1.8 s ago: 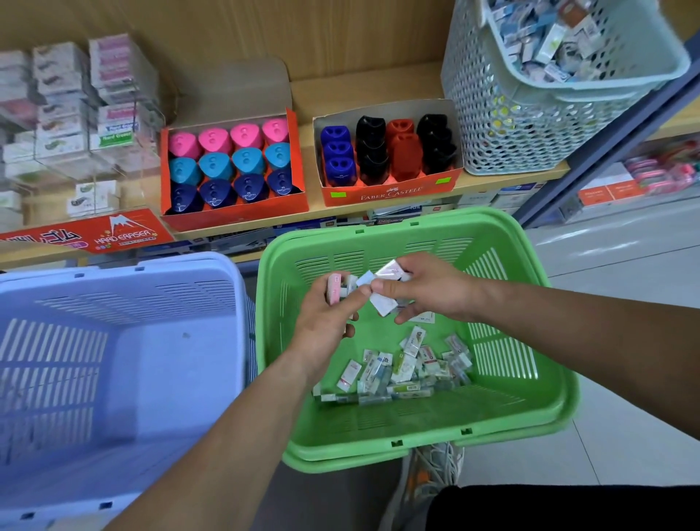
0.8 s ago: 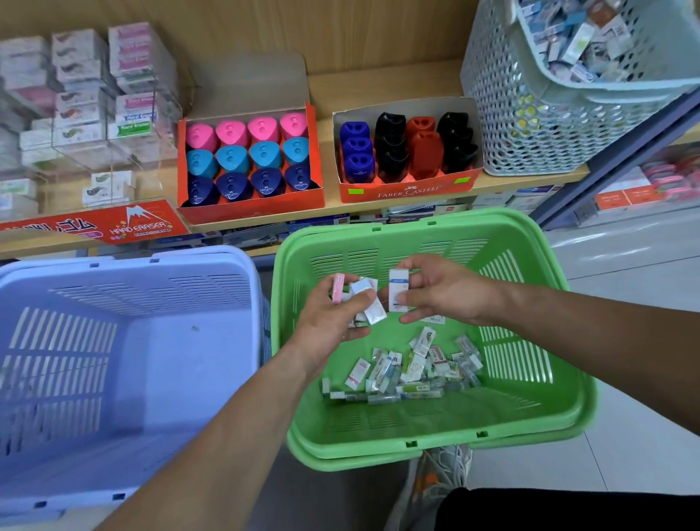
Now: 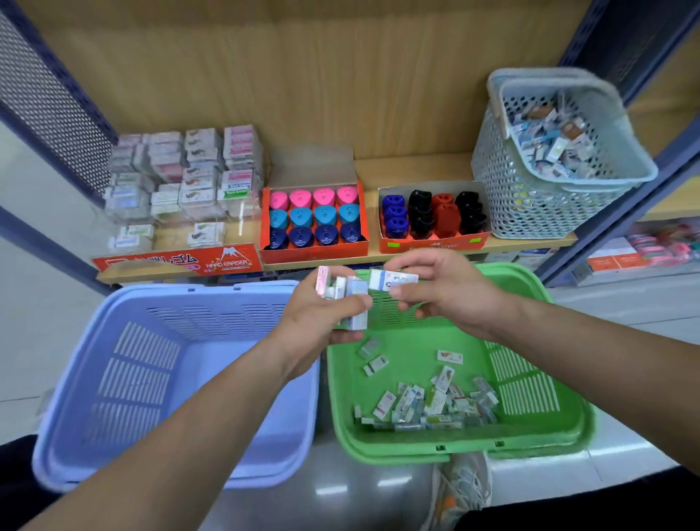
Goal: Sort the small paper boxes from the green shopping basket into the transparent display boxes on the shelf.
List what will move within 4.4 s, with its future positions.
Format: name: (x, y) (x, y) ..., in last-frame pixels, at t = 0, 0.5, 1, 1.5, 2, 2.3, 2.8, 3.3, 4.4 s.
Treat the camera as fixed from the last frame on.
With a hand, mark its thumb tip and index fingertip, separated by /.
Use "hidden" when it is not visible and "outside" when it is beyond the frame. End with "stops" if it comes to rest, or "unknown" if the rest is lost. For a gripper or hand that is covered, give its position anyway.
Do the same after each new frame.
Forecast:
white eraser box with blue stripe: (393, 281) (245, 283) (153, 238) (116, 223) (113, 224) stops
light blue eraser box: (355, 303) (156, 318) (63, 288) outside outside (1, 257) (46, 240) (118, 246) (159, 172)
pink and white eraser box: (322, 280) (127, 289) (44, 263) outside outside outside outside (28, 257) (30, 237)
left hand: (372, 301)/(357, 280) (197, 323)/(183, 291) (90, 296)/(68, 266) (35, 276)/(7, 251) (30, 277)/(13, 253) (42, 271)/(24, 250) (51, 256)/(37, 237) (71, 279)/(55, 263) (75, 253)/(54, 243)
right hand: (390, 296)/(386, 272) (258, 285)/(249, 271) (162, 238)/(160, 230) (116, 212)/(121, 212) (67, 228)/(54, 235) (24, 251)/(29, 247) (82, 242)/(83, 226) (128, 248)/(116, 240) (168, 175)/(170, 180)

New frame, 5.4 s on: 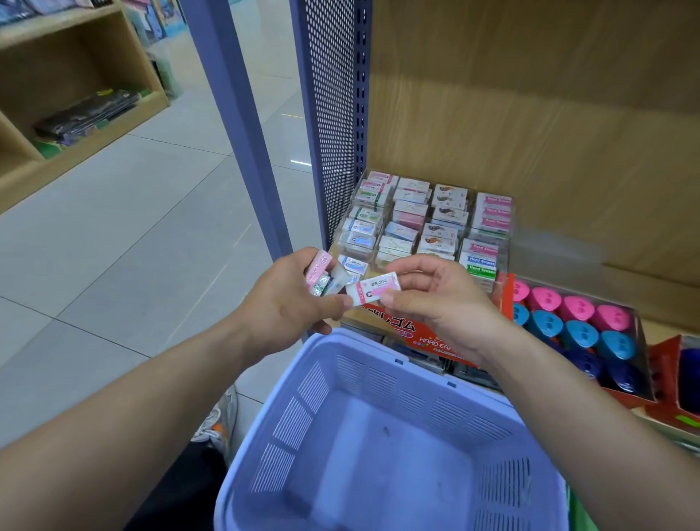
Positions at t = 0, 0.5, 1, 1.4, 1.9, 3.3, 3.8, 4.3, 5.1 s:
white eraser box with pink stripe: (373, 288) (398, 303) (340, 274) hidden hidden hidden hidden hidden hidden
blue Hard Eraser box: hidden hidden (299, 292) (316, 291) (342, 299) (480, 253) hidden hidden (484, 259)
pink and white eraser box: (317, 267) (306, 290) (283, 281) (287, 280) (300, 275) (374, 292) (371, 298) (450, 264) (396, 238)
white eraser box with green stripe: hidden (315, 306) (291, 293) (295, 295) (308, 290) hidden hidden (337, 296) (317, 287)
left hand: (352, 302)/(341, 280) (327, 320)/(319, 304) (303, 309)/(302, 295) (316, 315)/(311, 291) (329, 306)/(323, 283) (395, 302)/(393, 297) (398, 314)/(393, 302) (341, 312)/(360, 290) (324, 297)/(324, 282)
right hand: (382, 302)/(383, 277) (402, 308)/(409, 297) (342, 276)/(338, 280) (328, 278)/(322, 273) (357, 302)/(357, 290) (489, 253)/(482, 256) (379, 294)/(384, 282) (457, 275)/(461, 268) (405, 236)/(403, 232)

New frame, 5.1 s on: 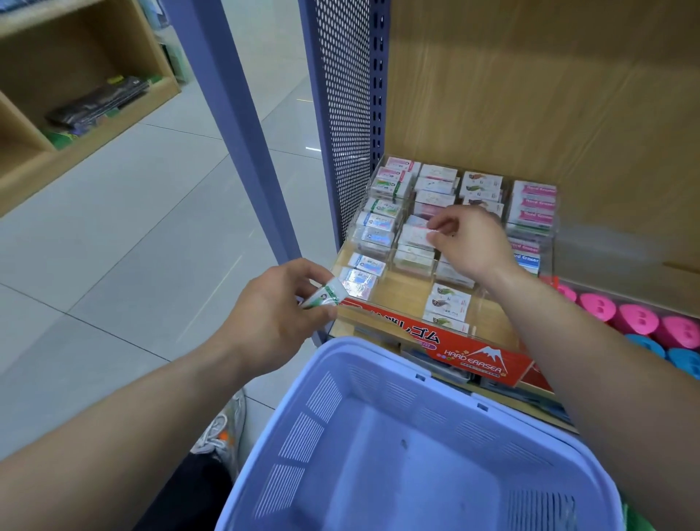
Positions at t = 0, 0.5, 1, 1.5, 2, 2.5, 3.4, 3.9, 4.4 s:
white eraser box with green stripe: (326, 294) (343, 295) (393, 316) (361, 268) stops
left hand: (334, 306)/(334, 290) (337, 302)/(339, 279) (392, 324)/(375, 319) (329, 327)/(329, 294) (407, 393)/(405, 365) outside outside outside outside
right hand: (428, 232)/(426, 228) (424, 243)/(418, 230) (403, 315)/(403, 297) (366, 263)/(366, 254) (438, 316)/(432, 298) outside outside outside outside

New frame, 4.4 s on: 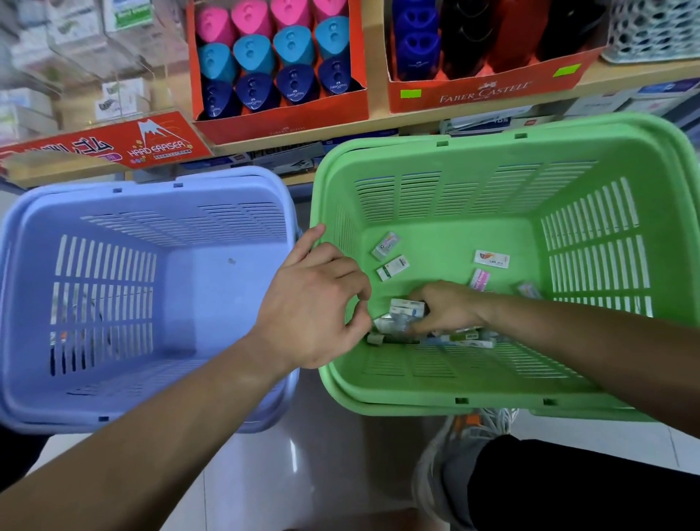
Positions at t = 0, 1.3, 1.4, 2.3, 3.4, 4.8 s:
white eraser box with leaf picture: hidden hidden hidden (468, 204) (447, 202) outside
white eraser box with leaf picture: hidden hidden hidden (425, 226) (399, 220) outside
white eraser box with brown picture: hidden hidden hidden hidden (369, 205) outside
pale blue wrapped eraser box: hidden (457, 261) (479, 259) (411, 212) (365, 246) outside
left hand: (364, 301)/(360, 300) (493, 314)/(488, 204) (493, 307)/(505, 218) (438, 223)/(432, 212) (409, 226)/(405, 214) outside
right hand: (404, 336)/(415, 322) (449, 303)/(472, 274) (464, 315)/(485, 274) (444, 215)/(449, 178) (443, 215)/(430, 186) (70, 109)/(43, 81)

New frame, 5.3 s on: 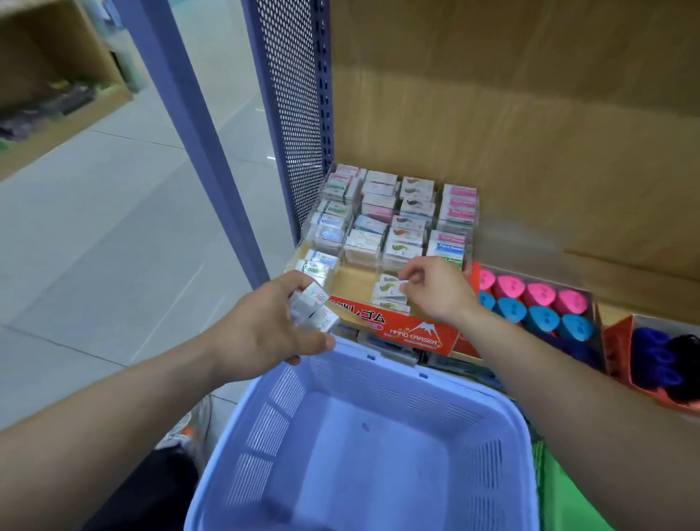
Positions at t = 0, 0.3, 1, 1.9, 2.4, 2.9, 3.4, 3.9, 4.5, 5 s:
white eraser box with leaf picture: (323, 320) (316, 310) (335, 311) (406, 283) (393, 280) (391, 285) (389, 289) (389, 289) hidden hidden
white eraser box with brown picture: (313, 296) (306, 287) (324, 290) (314, 299) (337, 301) (362, 306) (412, 285) (392, 278) hidden hidden
translucent blue eraser box: hidden hidden hidden hidden hidden hidden hidden (323, 317) (343, 319) (376, 314)
white and blue eraser box: hidden hidden hidden hidden hidden (313, 284) hidden hidden hidden (317, 300)
pale blue wrapped eraser box: (300, 308) (292, 299) (309, 302) (295, 304) (313, 298) (303, 290) (300, 305) (307, 310) (325, 315) (305, 303)
left hand: (334, 340)/(326, 302) (329, 330)/(320, 291) (349, 336)/(337, 294) (324, 329)/(311, 297) (333, 327)/(332, 299) (336, 312)/(334, 289) (323, 339)/(320, 310) (341, 331)/(334, 311) (361, 344)/(357, 313) (340, 331)/(334, 303)
right hand: (404, 285)/(397, 279) (401, 275)/(397, 273) (377, 284)/(366, 281) (412, 289)/(412, 278) (394, 278)/(387, 282) (376, 313)/(378, 301) (419, 285)/(417, 278) (399, 278)/(391, 271) (356, 312)/(359, 303) (374, 309)/(361, 295)

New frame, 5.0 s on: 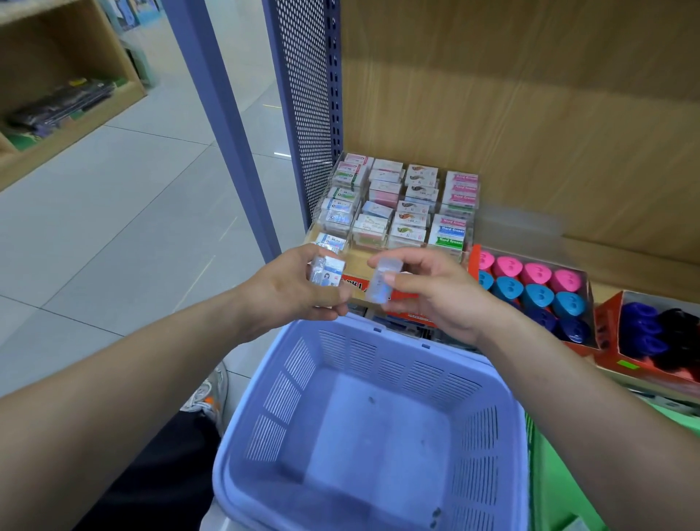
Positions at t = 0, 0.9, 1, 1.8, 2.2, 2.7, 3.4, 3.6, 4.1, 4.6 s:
translucent blue eraser box: (383, 280) (326, 234) stops
white and blue eraser box: (330, 269) (271, 260) (269, 261) (302, 263) (341, 278) (320, 253) stops
pale blue wrapped eraser box: (319, 272) (259, 262) (258, 261) (281, 264) (280, 267) (251, 263) (292, 262) (307, 255) (323, 247) (323, 247)
left hand: (351, 296)/(345, 273) (275, 281)/(278, 261) (274, 281)/(277, 262) (306, 287)/(300, 268) (304, 288)/(295, 274) (259, 287)/(256, 258) (290, 257)/(277, 250) (289, 273)/(282, 260) (333, 316)/(331, 288) outside/(585, 481)
right hand: (381, 278)/(369, 265) (322, 231)/(328, 231) (322, 230)/(328, 233) (306, 260)/(297, 243) (343, 277)/(336, 263) (318, 251)/(315, 245) (306, 274)/(303, 261) (325, 257)/(317, 250) (352, 243)/(349, 232) (642, 512)/(636, 497)

